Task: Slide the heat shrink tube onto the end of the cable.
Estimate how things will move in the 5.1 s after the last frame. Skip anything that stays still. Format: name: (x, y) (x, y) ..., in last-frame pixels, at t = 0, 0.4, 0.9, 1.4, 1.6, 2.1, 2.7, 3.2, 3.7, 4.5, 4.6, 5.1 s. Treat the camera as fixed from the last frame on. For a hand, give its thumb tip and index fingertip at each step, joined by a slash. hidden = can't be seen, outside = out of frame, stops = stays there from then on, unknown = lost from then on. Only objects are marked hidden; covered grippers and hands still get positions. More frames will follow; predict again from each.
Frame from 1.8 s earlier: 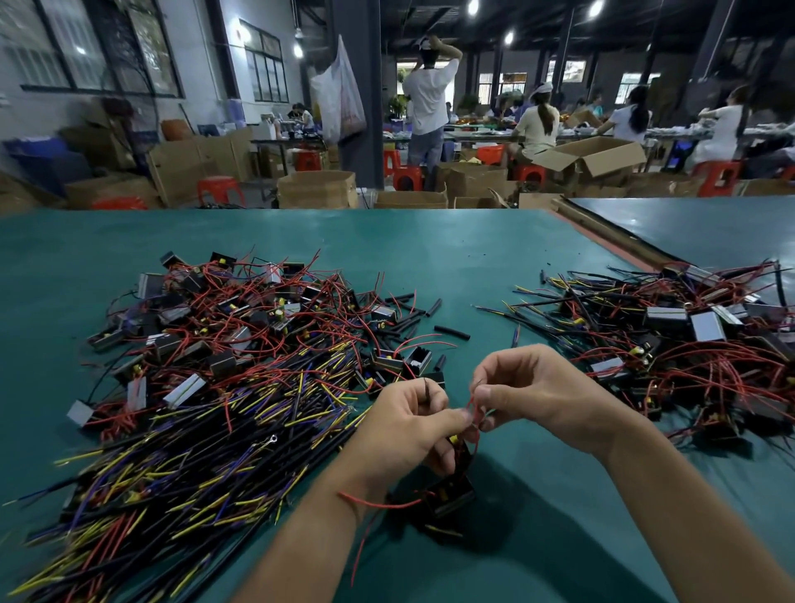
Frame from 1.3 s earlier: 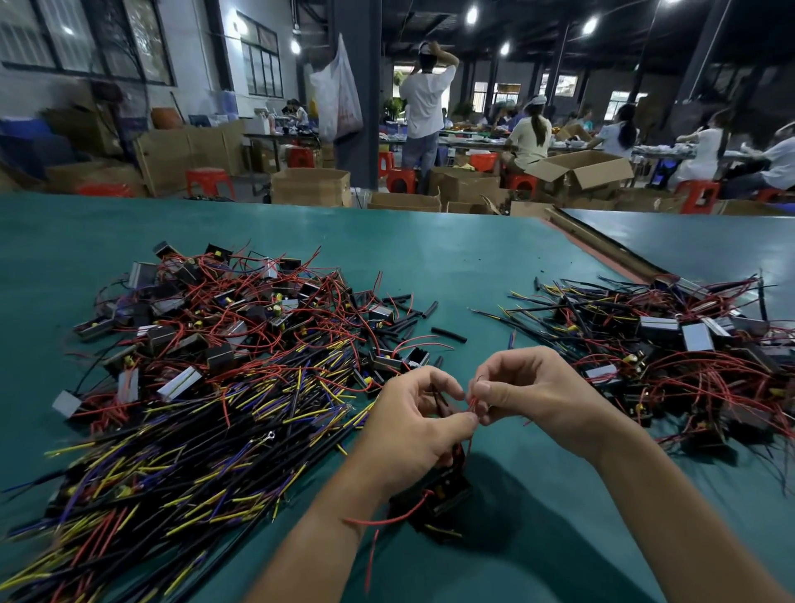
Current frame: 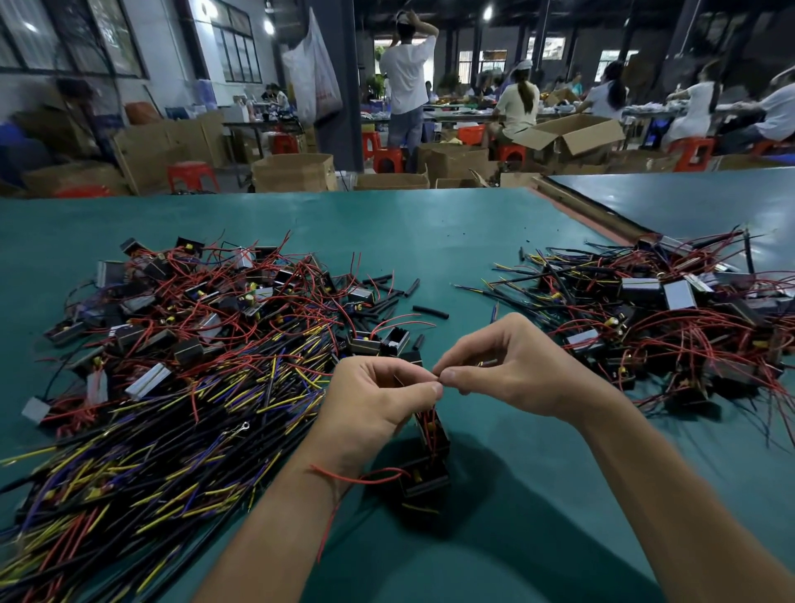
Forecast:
left hand: (441, 389)/(441, 389) (436, 374)/(437, 379) (432, 375)/(443, 378) (445, 396)/(447, 393) (446, 393)/(452, 392) (450, 382)/(452, 379) (436, 387)/(439, 388) (446, 391)/(444, 390) (435, 388)/(437, 387) (443, 400)/(443, 401) (438, 395)/(440, 397) (435, 394)/(439, 393)
right hand: (443, 377)/(434, 378) (446, 374)/(442, 372) (435, 375)/(437, 349) (438, 381)/(442, 380) (444, 376)/(440, 376) (442, 378)/(452, 393) (446, 387)/(443, 378) (439, 371)/(446, 388) (435, 366)/(436, 377) (436, 383)/(437, 384) (429, 383)/(434, 368) (432, 382)/(445, 393)

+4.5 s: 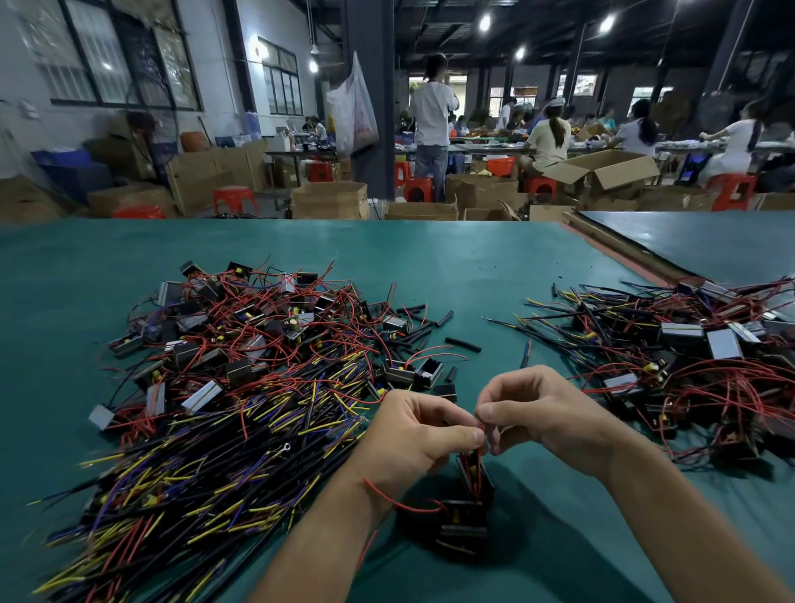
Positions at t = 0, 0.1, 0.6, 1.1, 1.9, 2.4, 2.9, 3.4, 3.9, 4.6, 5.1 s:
black heat shrink tube: hidden hidden hidden hidden hidden (468, 337) (482, 385) (482, 395) (478, 414) (485, 423) hidden
left hand: (481, 436)/(484, 437) (476, 431)/(480, 433) (473, 429)/(478, 429) (484, 416)/(478, 427) (478, 433)/(472, 425) (484, 426)/(488, 427) (476, 413)/(471, 409) (478, 426)/(489, 414) (488, 429)/(468, 409) (507, 472)/(494, 446) (487, 438)/(488, 453)
right hand: (476, 419)/(477, 420) (469, 418)/(474, 403) (471, 417)/(484, 429) (465, 348)/(463, 358) (422, 348)/(428, 349) (466, 346)/(455, 339) (485, 387)/(478, 379) (475, 385)/(482, 384) (470, 399)/(479, 409) (486, 402)/(492, 407) (459, 352)/(453, 353)

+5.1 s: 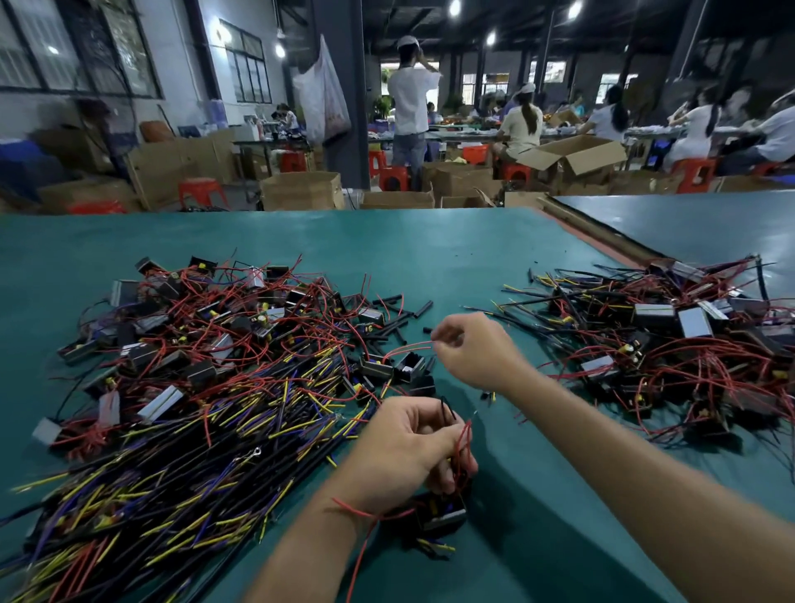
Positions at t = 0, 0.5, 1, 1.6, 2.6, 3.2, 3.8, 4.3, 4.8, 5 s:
black capacitor assembly with red wires: (441, 511) (438, 506) (443, 504) (444, 505) (443, 503) (442, 497) (438, 496) (443, 491) stops
black heat shrink tube: (430, 331) (432, 305) (450, 346) (442, 362) (439, 391) (457, 390) (455, 405) (442, 408) (455, 409) (458, 407)
left hand: (466, 432)/(467, 448) (456, 415)/(459, 432) (443, 399)/(471, 419) (453, 403)/(474, 430) (487, 454)/(467, 412) (469, 457)/(451, 417) (468, 459)/(449, 423) (463, 451)/(458, 452) (474, 437)/(463, 447) (471, 424)/(467, 431)
right hand: (436, 343)/(430, 344) (437, 319)/(438, 321) (447, 366)/(450, 364) (445, 382)/(452, 378) (444, 388)/(447, 393) (460, 385)/(465, 392) (457, 406)/(463, 411) (445, 398)/(452, 404) (451, 391)/(460, 402) (456, 395)/(461, 403)

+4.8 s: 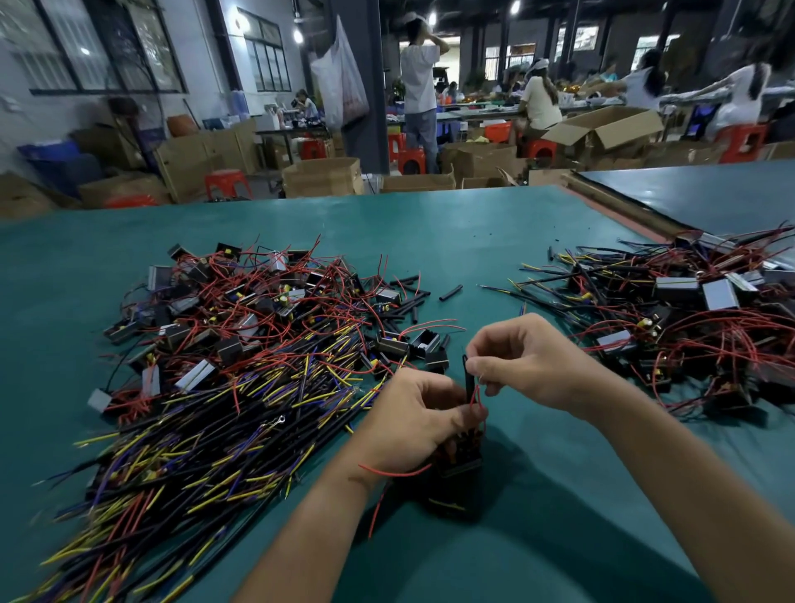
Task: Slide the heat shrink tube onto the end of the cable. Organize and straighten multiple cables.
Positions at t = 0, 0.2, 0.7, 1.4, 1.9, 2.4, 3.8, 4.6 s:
black heat shrink tube: (470, 383) (472, 381) (472, 392) (465, 404) (457, 412) (448, 403) (451, 390) (460, 400)
black heat shrink tube: hidden hidden hidden hidden (467, 295) (491, 322) (479, 341) (481, 354)
left hand: (485, 406)/(475, 416) (482, 394)/(478, 400) (474, 414)/(480, 393) (491, 420)/(489, 413) (476, 376)/(486, 386) (457, 358)/(466, 362) (476, 397)/(460, 357) (491, 434)/(477, 386)
right hand: (463, 363)/(472, 373) (468, 366)/(472, 374) (418, 297)/(408, 302) (422, 317)/(422, 317) (455, 305)/(452, 301) (477, 322)/(480, 332) (464, 342)/(468, 352) (465, 360)/(475, 370)

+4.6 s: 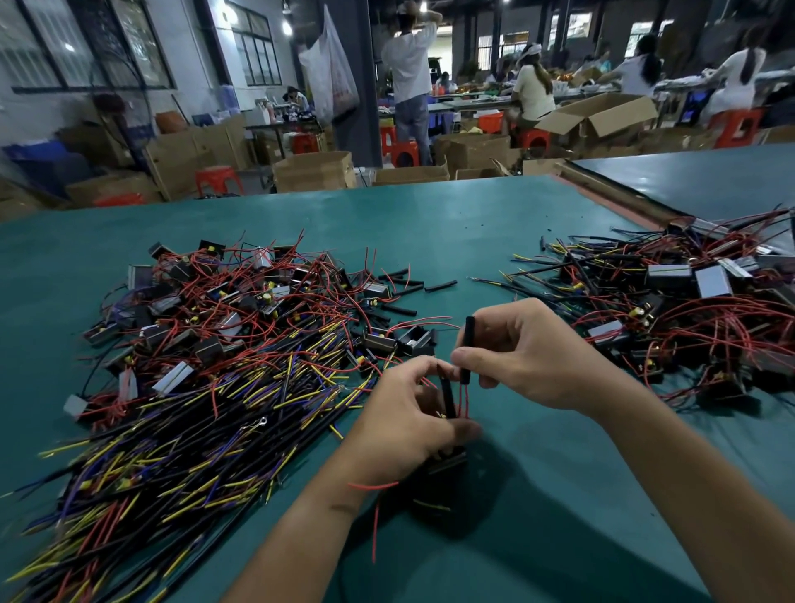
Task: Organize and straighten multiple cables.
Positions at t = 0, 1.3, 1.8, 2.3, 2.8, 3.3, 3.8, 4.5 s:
black capacitor assembly with red wires: (443, 458) (442, 460) (444, 458) (445, 455) (445, 443) stops
black heat shrink tube: (447, 397) (444, 400) (439, 394) (435, 388) (427, 385) hidden hidden hidden
black heat shrink tube: (467, 349) (463, 394) (459, 385) (454, 376) (445, 369) (444, 366) (428, 367) (438, 369)
black sleeved cable with yellow and purple wires: hidden hidden hidden (346, 248) (497, 339) (490, 302) (474, 297) (473, 302)
left hand: (479, 431)/(464, 382) (470, 434)/(468, 421) unknown
right hand: (451, 355)/(460, 366) (456, 354)/(460, 357) (278, 424)/(266, 415) (340, 248)/(331, 238) (481, 298)/(474, 302) (478, 279)/(477, 314) (449, 319)/(452, 326) (437, 336)/(453, 361)

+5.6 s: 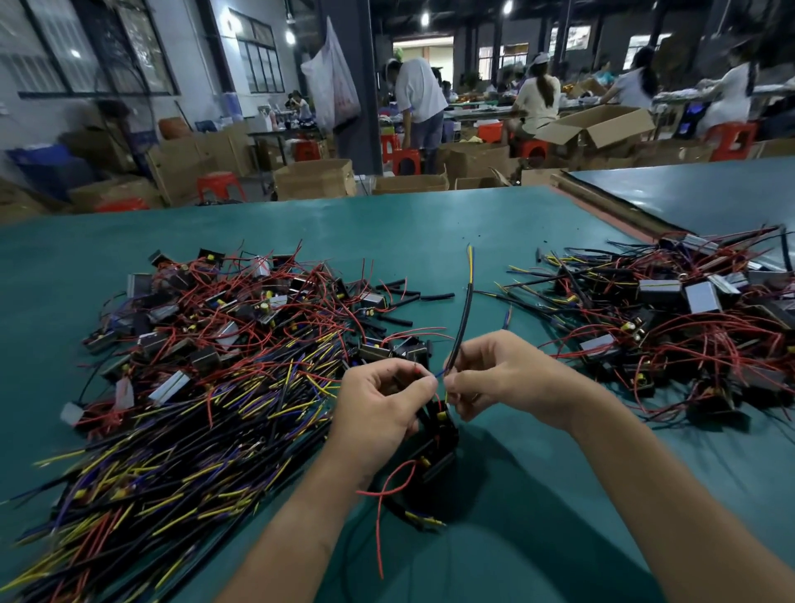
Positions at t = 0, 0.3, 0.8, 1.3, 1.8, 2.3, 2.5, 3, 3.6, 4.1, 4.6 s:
black capacitor assembly with red wires: (435, 453) (435, 456) (435, 455) (438, 464) stops
black heat shrink tube: hidden hidden hidden (423, 414) (431, 424) (429, 423) (428, 423) (433, 424) (433, 429) (431, 424) (433, 420)
black sleeved cable with yellow and purple wires: (463, 321) (448, 305) (455, 324) (492, 311) (494, 312) (492, 316) (486, 322) (495, 322) (514, 319) (507, 320) (497, 314)
left hand: (431, 378)/(436, 387) (432, 378)/(434, 388) (431, 381)/(436, 397) (422, 365)/(424, 368) (440, 373)/(449, 379) (436, 374)/(445, 378) (434, 382)/(439, 394) (433, 372)/(438, 384) (441, 373)/(441, 370) (441, 373)/(444, 368) (437, 371)/(444, 379)
right hand: (441, 383)/(444, 389) (446, 377)/(451, 382) (453, 392)/(450, 395) (460, 366)/(463, 350) (450, 361)/(452, 351) (444, 365)/(442, 360) (441, 375)/(443, 371) (450, 374)/(448, 374) (463, 362)/(457, 362) (456, 370)/(448, 369) (455, 379)/(450, 369)

